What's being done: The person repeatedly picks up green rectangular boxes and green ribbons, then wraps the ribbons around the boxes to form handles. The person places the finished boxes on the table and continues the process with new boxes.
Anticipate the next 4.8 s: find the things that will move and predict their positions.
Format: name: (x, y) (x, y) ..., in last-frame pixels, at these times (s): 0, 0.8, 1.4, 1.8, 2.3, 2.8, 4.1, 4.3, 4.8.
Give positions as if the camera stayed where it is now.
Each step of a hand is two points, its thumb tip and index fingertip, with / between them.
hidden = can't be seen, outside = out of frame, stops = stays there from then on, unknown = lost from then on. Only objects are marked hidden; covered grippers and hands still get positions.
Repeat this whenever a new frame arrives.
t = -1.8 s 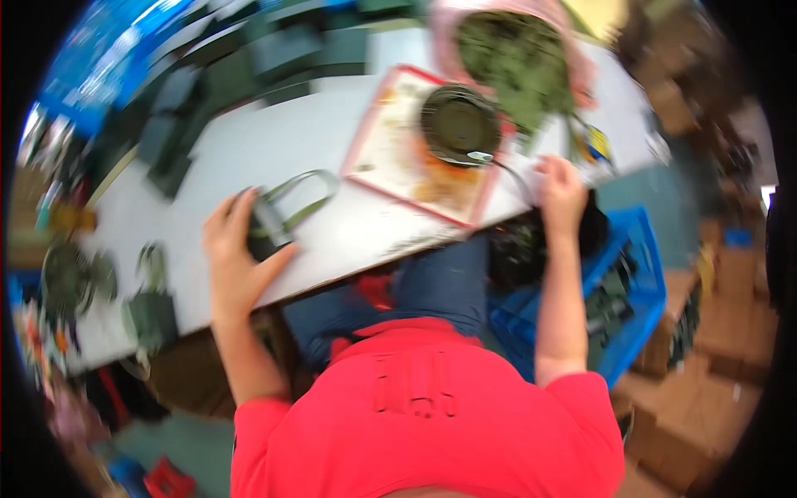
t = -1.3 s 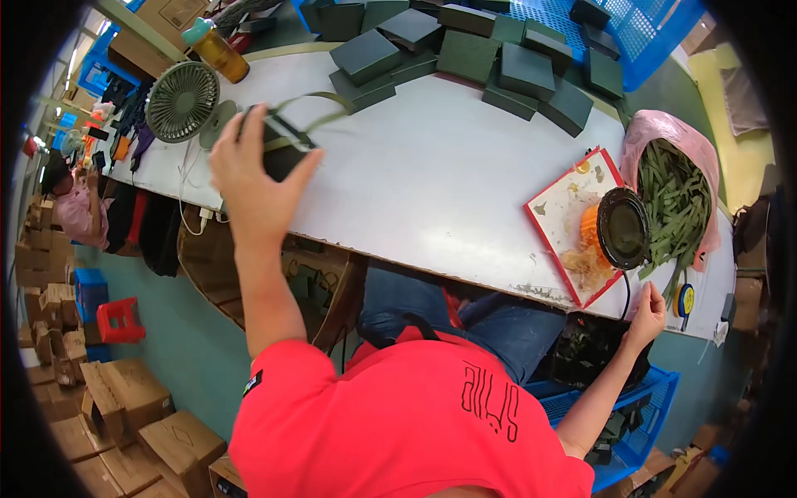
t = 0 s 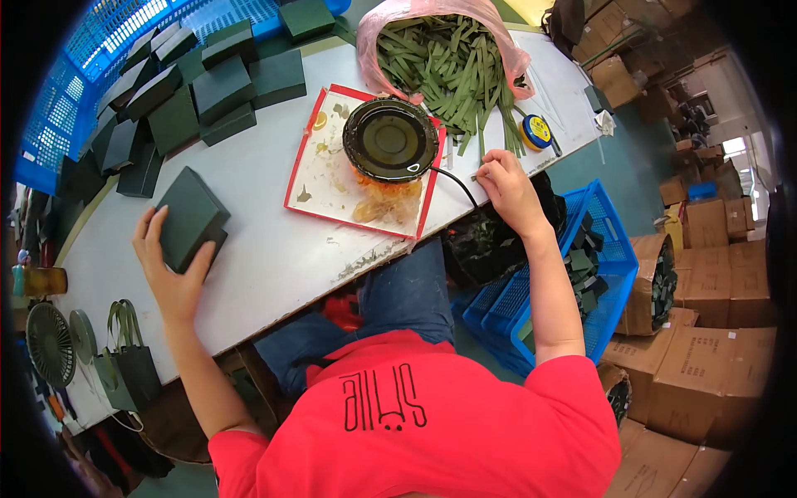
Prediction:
dark green rectangular box: (189, 215) (256, 253) (251, 261) (254, 257) (255, 259) (268, 261) (312, 283) (299, 274) (295, 286)
dark green rectangular box: (213, 244) (172, 242) stops
green ribbon: (479, 168) (438, 214) (427, 229) (425, 208) (422, 209) (416, 224) (351, 295) (341, 286) (378, 273)
left hand: (204, 244)/(167, 207) (244, 267)/(226, 233) (266, 292)/(247, 232) (276, 285)/(241, 223) (276, 285)/(242, 224) (297, 294)/(252, 221) (329, 315)/(316, 241) (325, 311)/(296, 231) (326, 326)/(289, 242)
right hand: (484, 178)/(488, 175) (449, 206)/(434, 208) (443, 201)/(424, 201) (433, 176)/(427, 184) (423, 175)/(421, 185) (421, 214)/(420, 221) (346, 299)/(355, 308) (380, 283)/(377, 297) (425, 239)/(403, 225)

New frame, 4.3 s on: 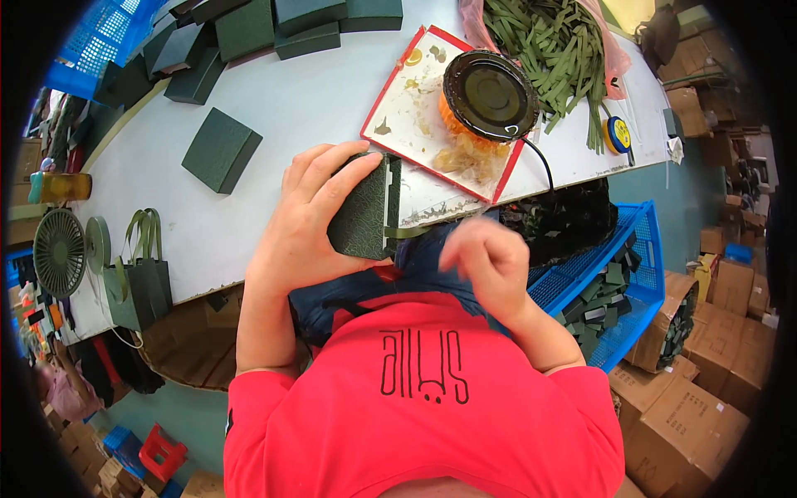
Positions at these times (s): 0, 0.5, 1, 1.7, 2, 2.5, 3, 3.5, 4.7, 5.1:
dark green rectangular box: (366, 208) (359, 220) (333, 220) (359, 222) (360, 224) (360, 227) (381, 244) (384, 251) (365, 231) (373, 245)
green ribbon: (411, 232) (446, 228) (444, 217) (457, 224) (454, 225) (453, 245) (442, 288) (418, 275) (447, 222) (424, 243)
left hand: (382, 255)/(378, 159) (378, 271)/(365, 170) (349, 269)/(335, 175) (365, 272)/(367, 177) unknown
right hand: (453, 238)/(443, 252) (504, 206)/(483, 185) (535, 180)/(520, 169) (507, 147)/(493, 159) (504, 142)/(491, 155) (485, 181)/(482, 190) (420, 224)/(428, 237) (414, 229)/(425, 248) (519, 176)/(503, 181) (482, 192)/(482, 196)

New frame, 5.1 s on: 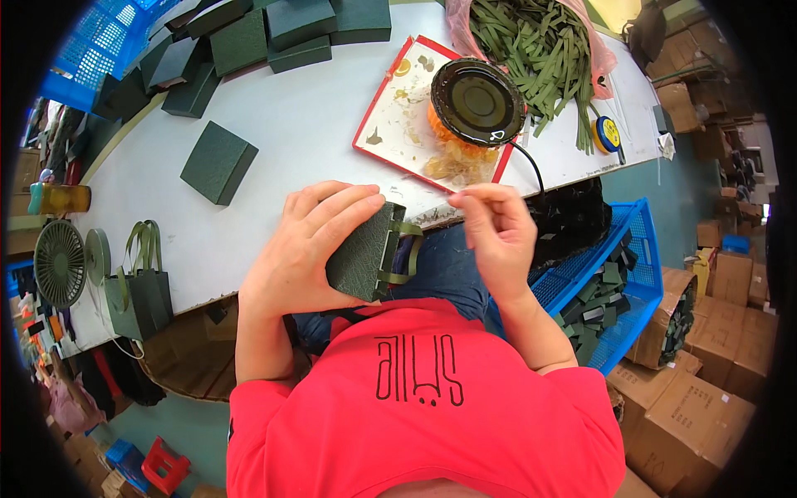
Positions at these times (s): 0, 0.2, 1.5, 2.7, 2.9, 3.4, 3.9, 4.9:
dark green rectangular box: (366, 253) (376, 265) (297, 203) (307, 208) (307, 209) (308, 209) (308, 209) (358, 234)
green ribbon: (416, 249) (417, 267) (298, 217) (306, 219) (308, 220) (309, 220) (307, 220) (342, 244)
green ribbon: hidden hidden (585, 121) (505, 175) (493, 192) (489, 186) (489, 187) (389, 264)
left hand: (369, 289)/(379, 200) (377, 302)/(388, 211) (302, 243)/(304, 180) (318, 243)/(314, 176) (318, 245)/(314, 177) (318, 244)/(315, 177) (316, 246)/(307, 167) (369, 275)/(377, 172)
right hand: (471, 197)/(471, 201) (433, 219)/(439, 212) (589, 127)/(596, 115) (502, 178)/(491, 175) (502, 161)/(492, 166) (498, 153)/(490, 161) (495, 147)/(490, 160) (382, 260)/(397, 271)

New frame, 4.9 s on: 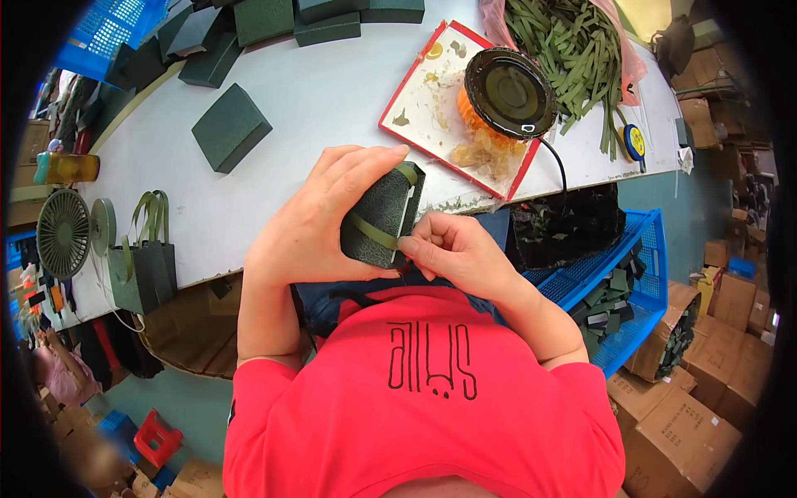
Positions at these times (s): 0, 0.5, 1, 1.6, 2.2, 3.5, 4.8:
dark green rectangular box: (381, 215) (389, 224) (390, 210) (345, 216) (372, 212) (393, 234) (391, 230)
green ribbon: (364, 225) (380, 235) (371, 227) (327, 234) (355, 228) (374, 244) (375, 247)
green ribbon: (408, 249) (410, 253) (427, 237) (460, 216) (467, 212) (451, 268) (444, 252)
left hand: (388, 259)/(407, 153) (388, 255)/(418, 168) (399, 255)/(405, 144) (356, 266)/(344, 157) (376, 259)/(380, 157) (395, 282)/(416, 170) (389, 266)/(415, 180)
right hand: (402, 244)/(416, 257) (402, 241)/(413, 255) (422, 249)/(401, 253) (542, 192)/(526, 179) (532, 149)/(515, 155) (430, 208)/(433, 223) (447, 204)/(434, 205)

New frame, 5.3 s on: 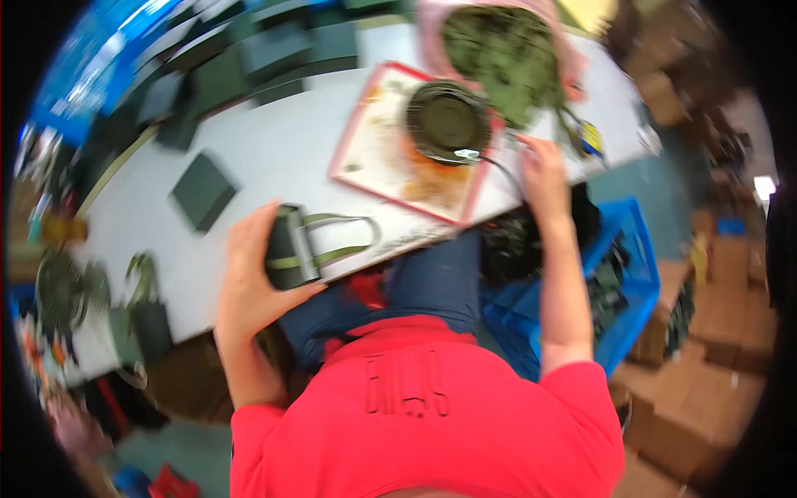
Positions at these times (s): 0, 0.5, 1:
dark green rectangular box: (291, 249) (155, 253) (161, 356)
green ribbon: (281, 263) (157, 260) hidden
green ribbon: (374, 230) (179, 198) (151, 308)
left hand: (315, 286)/(281, 204) (189, 259)/(134, 232) (177, 353)/(143, 343)
right hand: (528, 155)/(523, 140) (543, 147)/(544, 142) (566, 154)/(565, 150)

